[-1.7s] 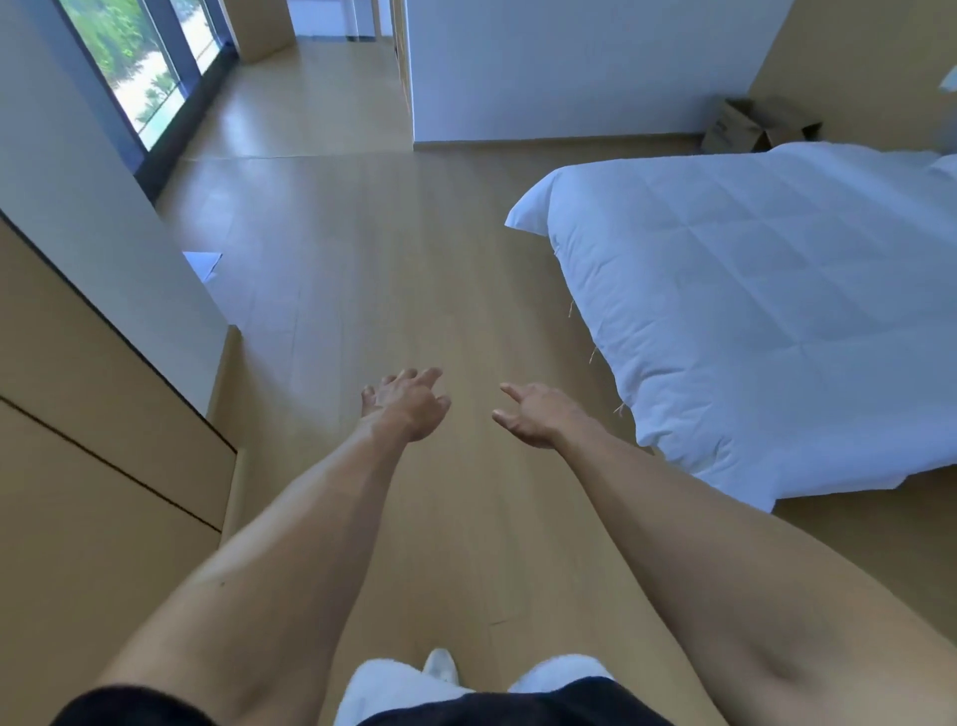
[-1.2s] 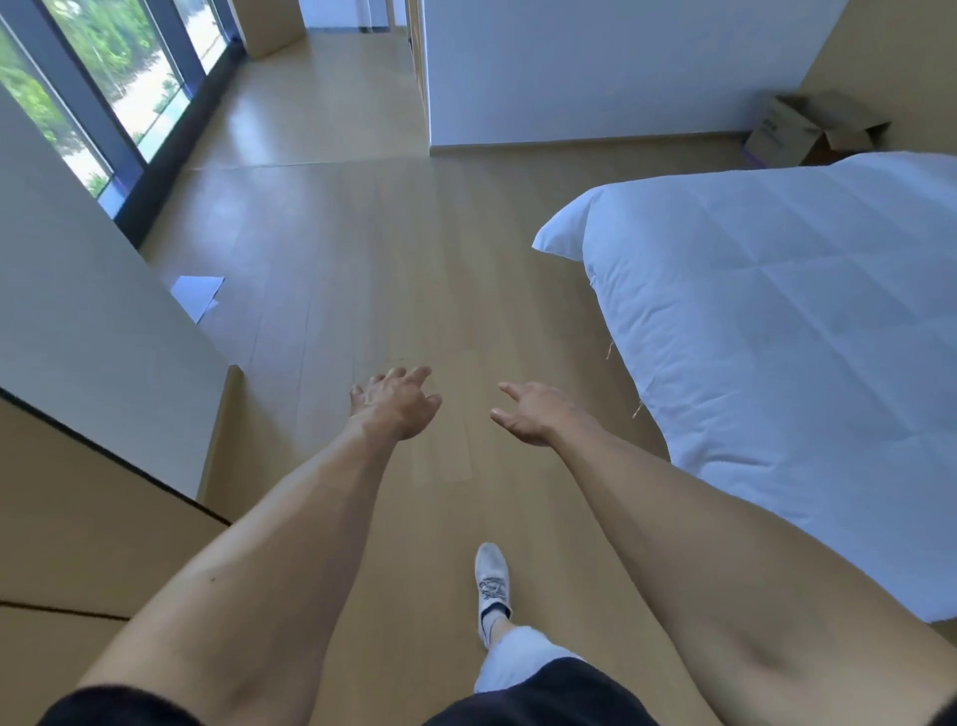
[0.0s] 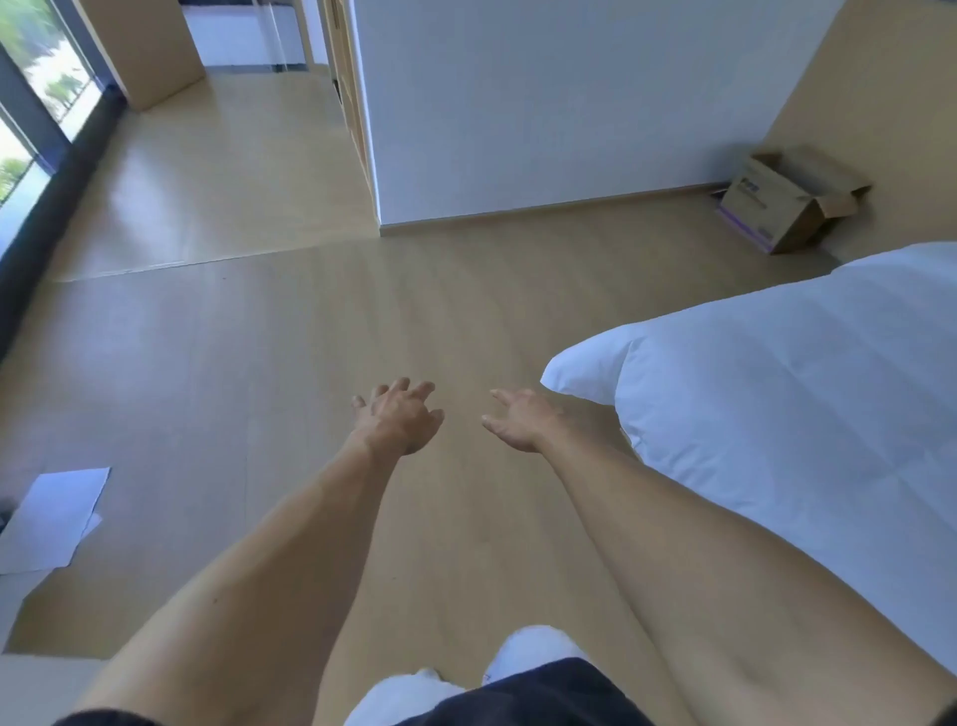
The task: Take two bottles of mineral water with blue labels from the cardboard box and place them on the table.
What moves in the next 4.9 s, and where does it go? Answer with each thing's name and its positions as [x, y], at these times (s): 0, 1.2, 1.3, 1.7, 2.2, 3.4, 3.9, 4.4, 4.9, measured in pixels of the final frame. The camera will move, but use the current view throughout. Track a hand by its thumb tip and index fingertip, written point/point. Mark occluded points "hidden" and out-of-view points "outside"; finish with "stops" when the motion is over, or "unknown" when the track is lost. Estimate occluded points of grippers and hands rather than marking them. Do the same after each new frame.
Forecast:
left hand: [440, 406]/[429, 384] [466, 179]/[463, 174] [479, 166]/[479, 162] [524, 132]/[529, 132] [584, 119]/[589, 118] [701, 91]/[706, 95] [738, 87]/[740, 91] [776, 88]/[779, 91] [805, 98]/[809, 102]
right hand: [483, 416]/[495, 390] [490, 189]/[501, 186] [504, 176]/[516, 175] [544, 142]/[559, 144] [598, 135]/[615, 134] [713, 99]/[729, 104] [751, 99]/[763, 105] [789, 95]/[800, 101] [822, 101]/[832, 107]

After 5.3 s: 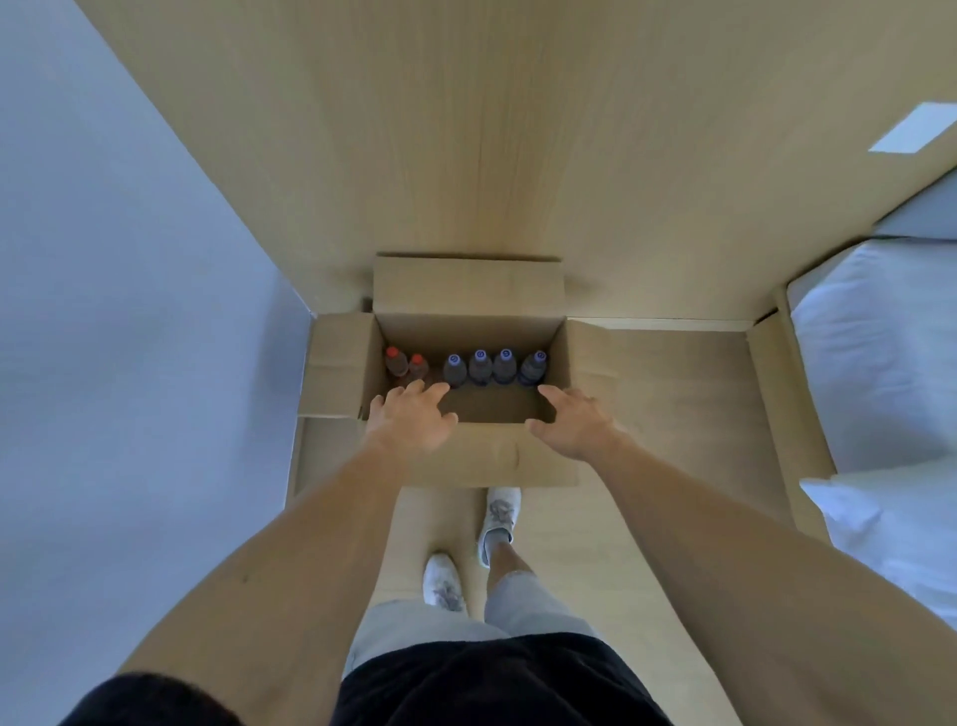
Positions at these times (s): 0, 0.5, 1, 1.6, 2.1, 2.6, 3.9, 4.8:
blue-label water bottle: [455, 370] [455, 370] [455, 370] [455, 370] [455, 371] [454, 370] [443, 358] [448, 295]
blue-label water bottle: [480, 367] [480, 367] [480, 367] [480, 367] [478, 364] [477, 367] [482, 371] [505, 310]
left hand: [452, 412]/[445, 382] [465, 363]/[455, 345] [462, 373]/[454, 352] [460, 385]/[442, 354] [462, 387]/[444, 363] [460, 384]/[447, 366] [455, 355]/[448, 356] [459, 282]/[450, 298]
right hand: [527, 418]/[543, 383] [497, 366]/[511, 346] [487, 379]/[500, 361] [477, 382]/[490, 358] [480, 377]/[484, 353] [478, 377]/[482, 356] [489, 371]/[484, 359] [509, 280]/[489, 299]

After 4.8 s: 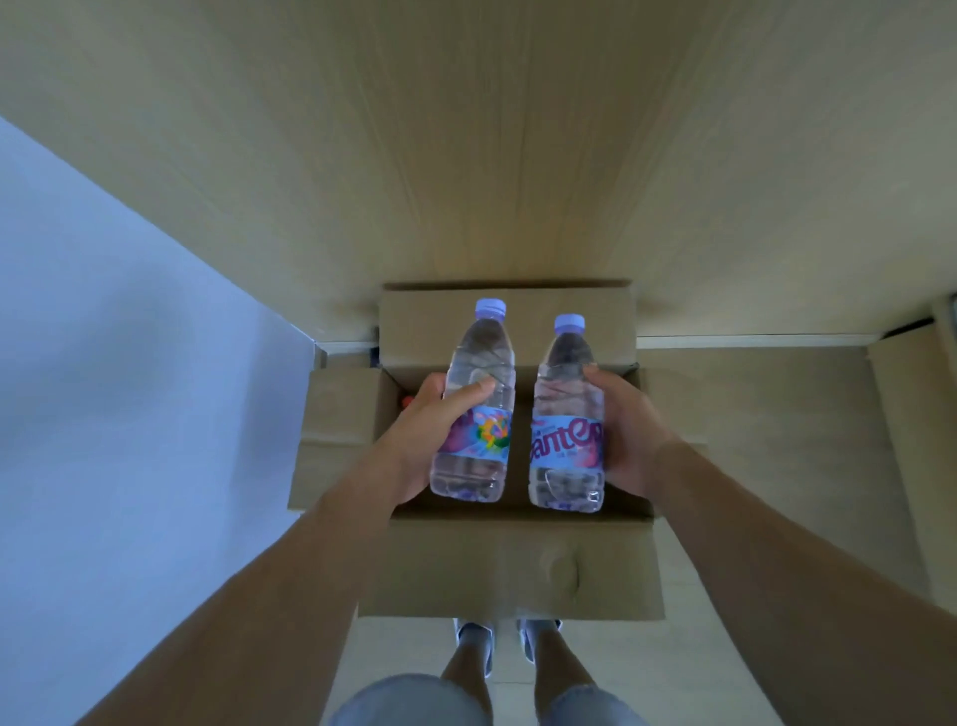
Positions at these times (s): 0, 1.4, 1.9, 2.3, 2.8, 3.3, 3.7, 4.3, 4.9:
blue-label water bottle: [477, 404] [738, 360] outside outside hidden hidden hidden hidden hidden
blue-label water bottle: [567, 418] [843, 415] outside outside hidden hidden hidden hidden hidden
left hand: [495, 388]/[480, 392] [718, 355]/[687, 336] outside/[933, 605] outside unknown
right hand: [574, 374]/[540, 392] [806, 385]/[741, 384] outside outside unknown

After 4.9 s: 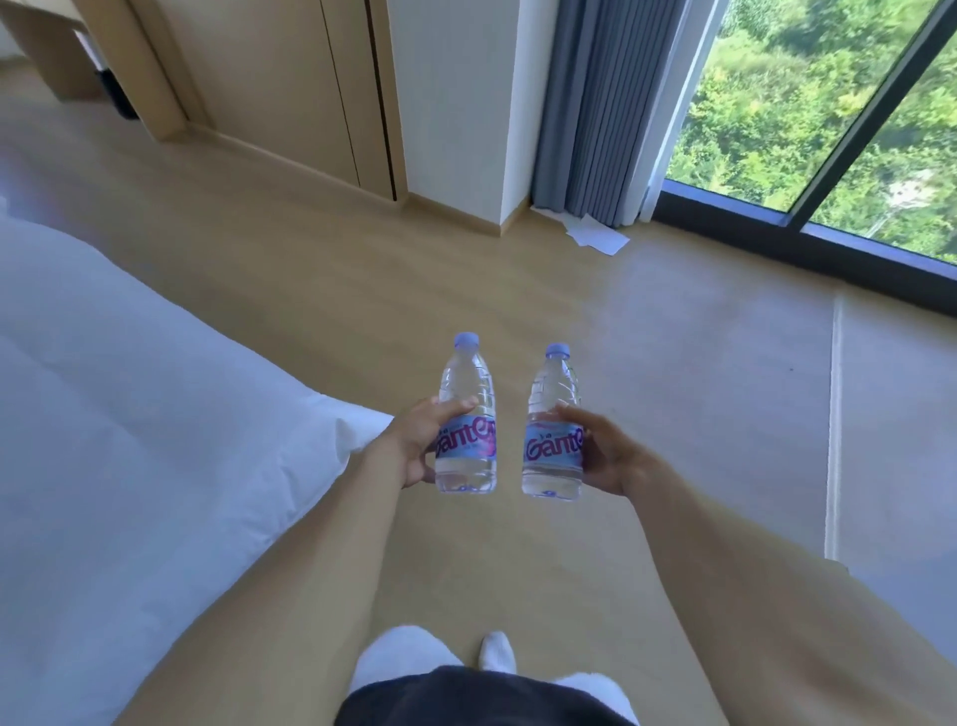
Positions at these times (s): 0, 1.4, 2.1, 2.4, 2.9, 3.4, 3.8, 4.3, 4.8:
blue-label water bottle: [467, 418] [354, 168] [293, 120] [241, 111] [172, 89] [118, 61] [83, 55] [22, 34] outside
blue-label water bottle: [553, 427] [390, 167] [326, 118] [275, 108] [204, 86] [147, 61] [109, 51] [51, 34] [13, 18]
left hand: [479, 403]/[475, 407] [360, 154]/[361, 170] [295, 102]/[296, 127] [242, 98]/[242, 112] [172, 75]/[172, 90] [117, 51]/[118, 62] [82, 44]/[83, 56] [20, 23]/[25, 36] outside
right hand: [550, 410]/[530, 423] [384, 155]/[385, 178] [319, 107]/[322, 130] [268, 99]/[273, 118] [197, 77]/[202, 96] [140, 53]/[144, 71] [100, 41]/[107, 63] [42, 26]/[50, 44] [2, 7]/[13, 28]

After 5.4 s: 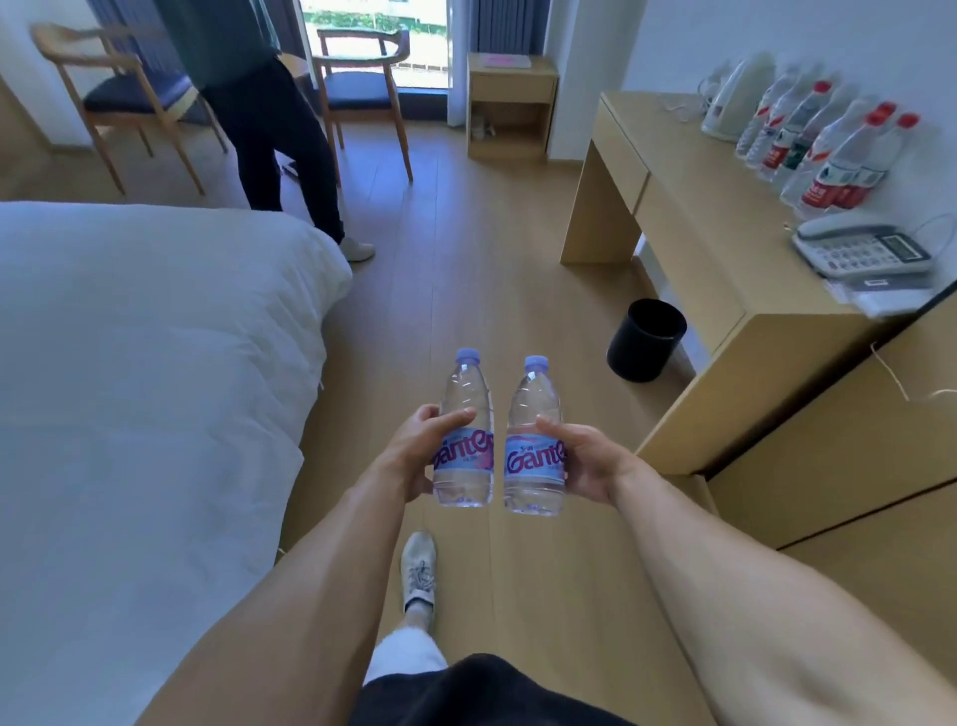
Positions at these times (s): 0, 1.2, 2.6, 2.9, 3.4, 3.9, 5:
blue-label water bottle: [465, 431] [534, 181] [675, 116] [710, 108] [727, 115] [727, 107] [739, 110]
blue-label water bottle: [534, 439] [577, 192] [696, 109] [730, 109] [740, 117] [738, 103] [741, 107]
left hand: [479, 417]/[460, 419] [544, 170]/[536, 178] [679, 110]/[681, 116] [706, 110]/[719, 105] [715, 118]/[735, 111] [724, 109]/[748, 95] [740, 111]/[752, 101]
right hand: [532, 425]/[519, 436] [573, 182]/[563, 202] [696, 116]/[698, 125] [724, 116]/[740, 126] [722, 137]/[750, 133] [728, 122]/[759, 117] [735, 126]/[760, 121]

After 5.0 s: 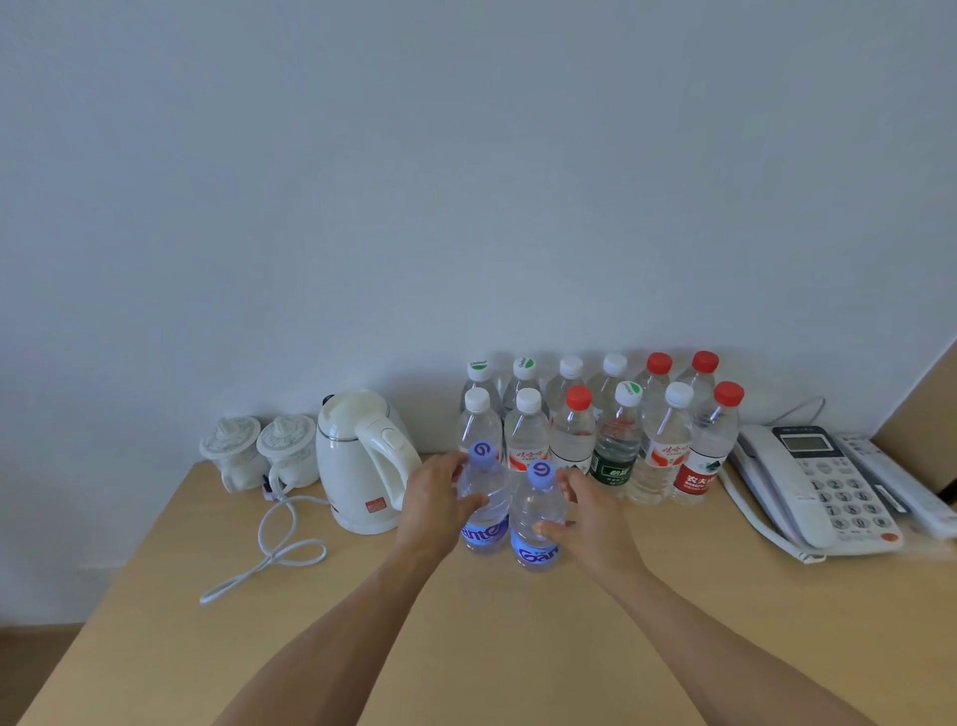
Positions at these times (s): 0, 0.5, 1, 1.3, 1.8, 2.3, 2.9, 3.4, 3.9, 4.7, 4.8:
blue-label water bottle: [483, 498] [482, 499] [483, 500] [483, 501] [481, 503] [480, 502] [479, 504] [471, 515] [502, 565] [568, 671] hidden
blue-label water bottle: [538, 516] [537, 496] [536, 495] [536, 494] [539, 495] [539, 495] [538, 492] [539, 492] [536, 500] stops
left hand: [488, 500]/[473, 469] [489, 499]/[470, 463] [486, 501]/[475, 479] [483, 500]/[472, 478] [484, 498]/[465, 472] [486, 504]/[464, 465] [491, 518]/[470, 448] [490, 519]/[466, 440] [530, 517]/[520, 446] outside outside
right hand: [535, 530]/[550, 486] [532, 507]/[548, 463] [534, 510]/[552, 477] [535, 511]/[552, 474] [535, 508]/[552, 473] [535, 508]/[549, 464] [546, 517]/[560, 456] [544, 530]/[559, 461] [599, 550]/[626, 485] outside outside

